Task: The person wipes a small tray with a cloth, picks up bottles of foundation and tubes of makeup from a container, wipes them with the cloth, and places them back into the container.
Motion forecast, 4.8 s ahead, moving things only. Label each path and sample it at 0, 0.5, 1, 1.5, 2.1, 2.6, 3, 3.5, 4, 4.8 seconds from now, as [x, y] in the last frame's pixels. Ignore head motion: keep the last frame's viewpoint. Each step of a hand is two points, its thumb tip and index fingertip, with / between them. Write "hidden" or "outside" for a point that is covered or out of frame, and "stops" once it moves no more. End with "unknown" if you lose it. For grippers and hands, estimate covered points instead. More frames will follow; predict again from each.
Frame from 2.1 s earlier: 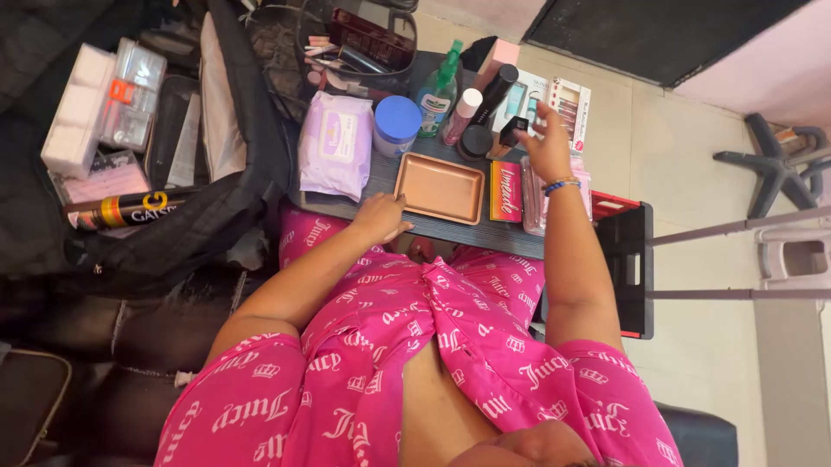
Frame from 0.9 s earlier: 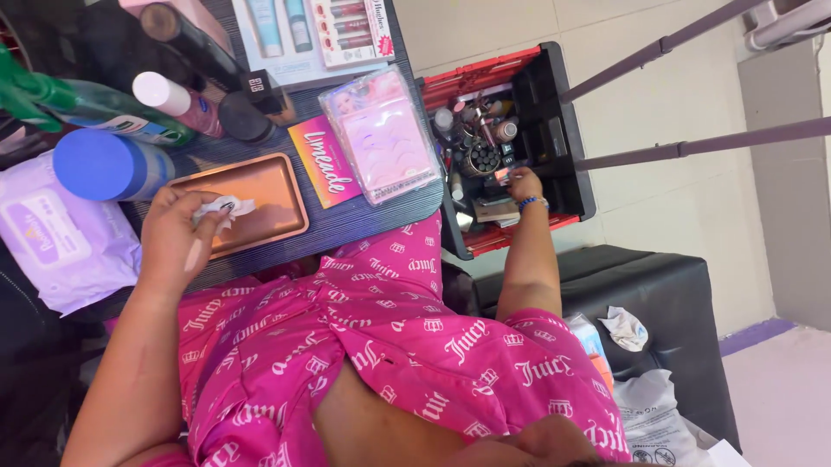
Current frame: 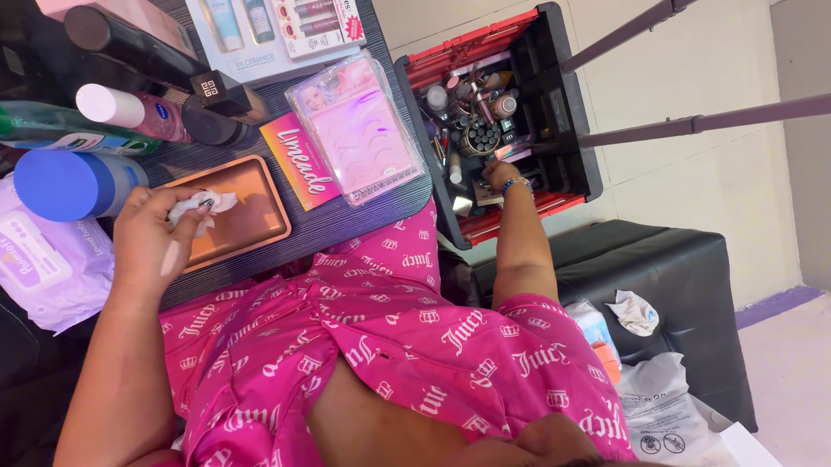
white wet wipe: [203, 206] [201, 208] [198, 200] [186, 226] [193, 275] [165, 274] [209, 285] [229, 287] [246, 280] [191, 193]
dark and gold foundation box: [488, 195] [490, 190] [492, 181] [498, 162] [221, 234] [231, 222] [242, 186] [276, 180] [274, 176] [280, 235]
left hand: [202, 208]/[194, 197] [203, 213]/[194, 199] [202, 206]/[190, 190] [181, 228]/[175, 207] [222, 287]/[192, 233] [172, 279]/[152, 240] [284, 350]/[269, 298] [293, 354]/[276, 296] [294, 340]/[291, 287] [228, 258]/[217, 208]
right hand: [481, 177]/[480, 173] [442, 189]/[448, 179] [481, 203]/[491, 182] [546, 209]/[582, 142] [231, 195]/[224, 153] [239, 209]/[217, 165] [264, 174]/[231, 187] [293, 167]/[266, 170] [293, 159]/[266, 171] [270, 192]/[247, 193]

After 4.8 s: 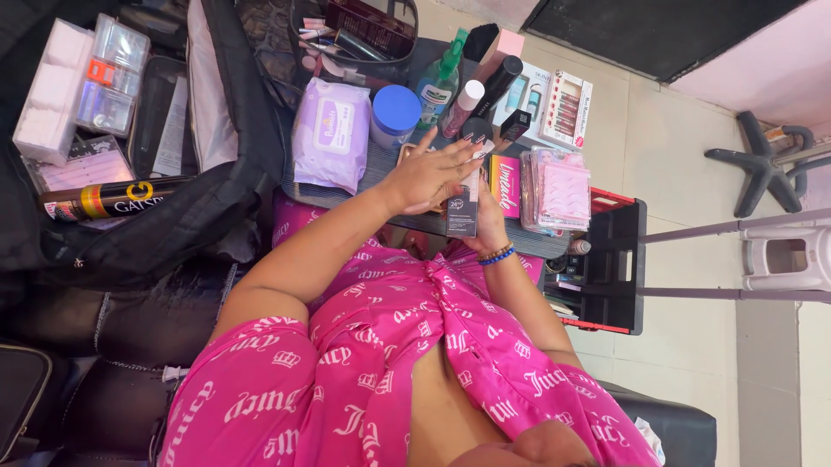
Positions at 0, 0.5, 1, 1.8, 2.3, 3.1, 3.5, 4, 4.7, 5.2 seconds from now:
white wet wipe: [482, 147] [483, 146] [489, 141] [460, 179] [476, 172] [481, 192] [463, 175] [444, 178] [438, 178] [424, 165]
dark and gold foundation box: [464, 205] [467, 204] [470, 208] [448, 233] [470, 206] [476, 198] [467, 196] [459, 194] [469, 207] [475, 137]
left hand: [463, 191]/[483, 161] [460, 192]/[483, 171] [467, 186]/[490, 152] [442, 211]/[464, 182] [463, 220]/[471, 177] [463, 228]/[483, 194] [456, 239]/[461, 174] [441, 205]/[446, 167] [464, 234]/[480, 179] [410, 187]/[429, 169]
right hand: [484, 176]/[461, 172] [490, 176]/[467, 167] [496, 184]/[482, 166] [459, 215]/[448, 206] [484, 191]/[480, 171] [487, 185]/[479, 172] [469, 195]/[469, 176] [493, 193]/[490, 172] [492, 184]/[482, 171] [490, 140]/[514, 114]

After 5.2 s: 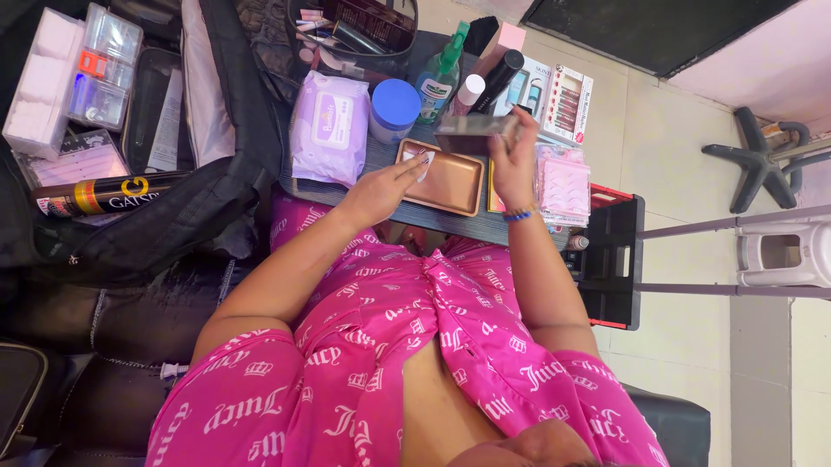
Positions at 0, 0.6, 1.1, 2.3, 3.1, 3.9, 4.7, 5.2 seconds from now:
white wet wipe: [423, 161] [421, 168] [387, 194] [414, 183] [400, 180] [461, 190] [452, 215] [486, 163]
dark and gold foundation box: [475, 132] [455, 110] [451, 132] stops
slim beige foundation bottle: hidden hidden hidden [513, 260] [515, 253] [621, 230] [509, 197] [480, 195]
white foundation bottle cap: hidden hidden hidden hidden hidden [664, 240] [538, 166] [495, 156]
left hand: [410, 184]/[429, 164] [401, 187]/[423, 167] [371, 193]/[391, 176] [414, 173]/[410, 168] [419, 193]/[405, 167] [467, 183]/[472, 157] [472, 199]/[472, 187] [473, 190]/[493, 151]
right hand: [491, 136]/[515, 109] [445, 140]/[455, 98] [590, 195]/[611, 182] [545, 263]/[547, 262] [496, 261]/[504, 245] [672, 242]/[670, 230] [531, 190]/[521, 171] [498, 191]/[488, 166]

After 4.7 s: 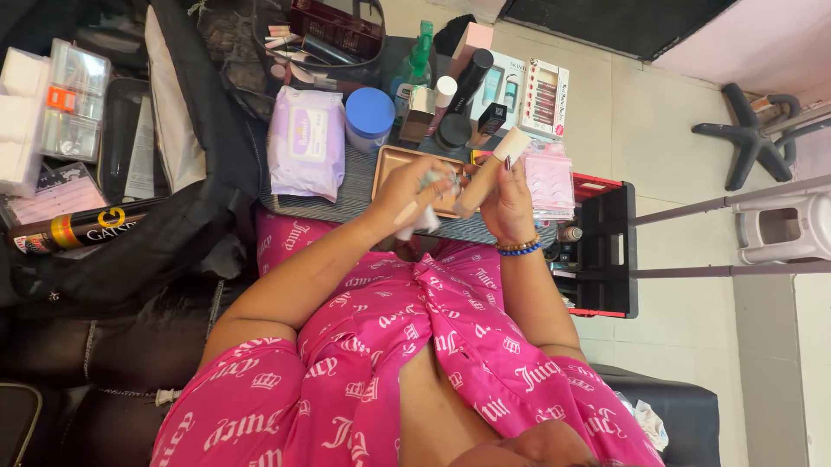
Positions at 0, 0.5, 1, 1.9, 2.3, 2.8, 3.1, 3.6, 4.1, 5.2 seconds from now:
white wet wipe: [430, 201] [456, 142] [470, 176] [458, 146] [458, 148] [446, 163] [441, 162] [432, 167] [408, 153] [422, 178]
slim beige foundation bottle: [486, 178] [456, 178] [477, 160] [456, 189] [457, 191] [456, 190] [455, 189] [448, 188] [458, 167] [450, 164]
white foundation bottle cap: [512, 144] [467, 137] [489, 133] [465, 137] [466, 136] [461, 144] [457, 150] [448, 153] [471, 153] [468, 152]
left hand: [448, 182]/[447, 171] [446, 171]/[461, 129] [456, 207]/[484, 183] [462, 165]/[467, 132] [457, 164]/[468, 130] [456, 152]/[463, 130] [441, 135]/[453, 120] [439, 131]/[446, 127] [412, 136]/[404, 127] [436, 165]/[427, 127]
right hand: [507, 168]/[496, 151] [473, 172]/[462, 149] [490, 165]/[489, 141] [457, 187]/[470, 162] [461, 188]/[475, 158] [457, 190]/[468, 160] [464, 189]/[469, 157] [454, 188]/[458, 154] [458, 172]/[468, 149] [429, 185]/[425, 177]

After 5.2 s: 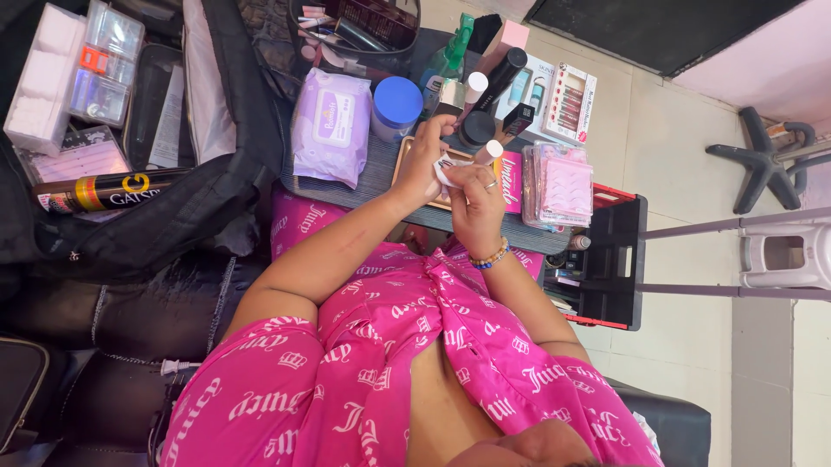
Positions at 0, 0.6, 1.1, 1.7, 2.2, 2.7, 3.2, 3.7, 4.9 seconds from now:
white wet wipe: [445, 173] [434, 184] [433, 195] [487, 173] [486, 178] [487, 183] [492, 194] [493, 180] [444, 189]
left hand: [457, 160]/[453, 122] [444, 149]/[452, 114] [454, 153]/[459, 115] [466, 162]/[478, 156] [475, 177]/[473, 163] [476, 184]/[479, 169] [485, 199]/[490, 187] [478, 185]/[482, 172] [463, 171]/[465, 125]
right hand: [451, 180]/[449, 172] [439, 198]/[433, 190] [444, 209]/[435, 203] [501, 175]/[507, 163] [497, 186]/[498, 168] [506, 179]/[501, 168] [507, 183]/[505, 180] [517, 178]/[511, 152] [453, 202]/[445, 189]

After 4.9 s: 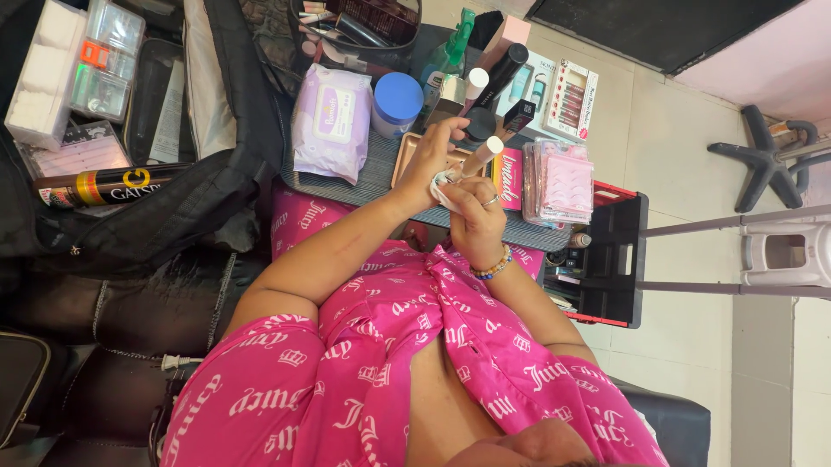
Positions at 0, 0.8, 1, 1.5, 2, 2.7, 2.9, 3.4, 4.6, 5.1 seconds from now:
white wet wipe: [444, 187] [461, 184] [449, 194] [423, 217] [498, 203] [525, 181] [530, 185] [536, 191] [555, 176] [580, 195]
slim beige foundation bottle: [476, 160] [476, 160] [476, 160] [476, 160] [481, 156] [493, 194] [493, 197] [492, 201] [487, 205] [475, 197]
white foundation bottle cap: [491, 148] [491, 148] [491, 148] [491, 148] [495, 144] [508, 181] [508, 182] [509, 185] [532, 172] [555, 189]
left hand: [463, 169]/[466, 123] [476, 178]/[473, 124] [471, 171]/[477, 125] [479, 178]/[486, 131] [485, 175]/[480, 135] [496, 203]/[497, 192] [495, 205]/[499, 200] [498, 209]/[498, 204] [483, 193]/[501, 187] [473, 219]/[485, 179]
right hand: [454, 200]/[445, 186] [470, 187]/[468, 176] [459, 200]/[455, 191] [434, 225]/[426, 216] [497, 210]/[499, 201] [516, 187]/[518, 156] [515, 189]/[522, 165] [518, 190]/[525, 170] [555, 169]/[550, 151] [571, 195]/[570, 168]

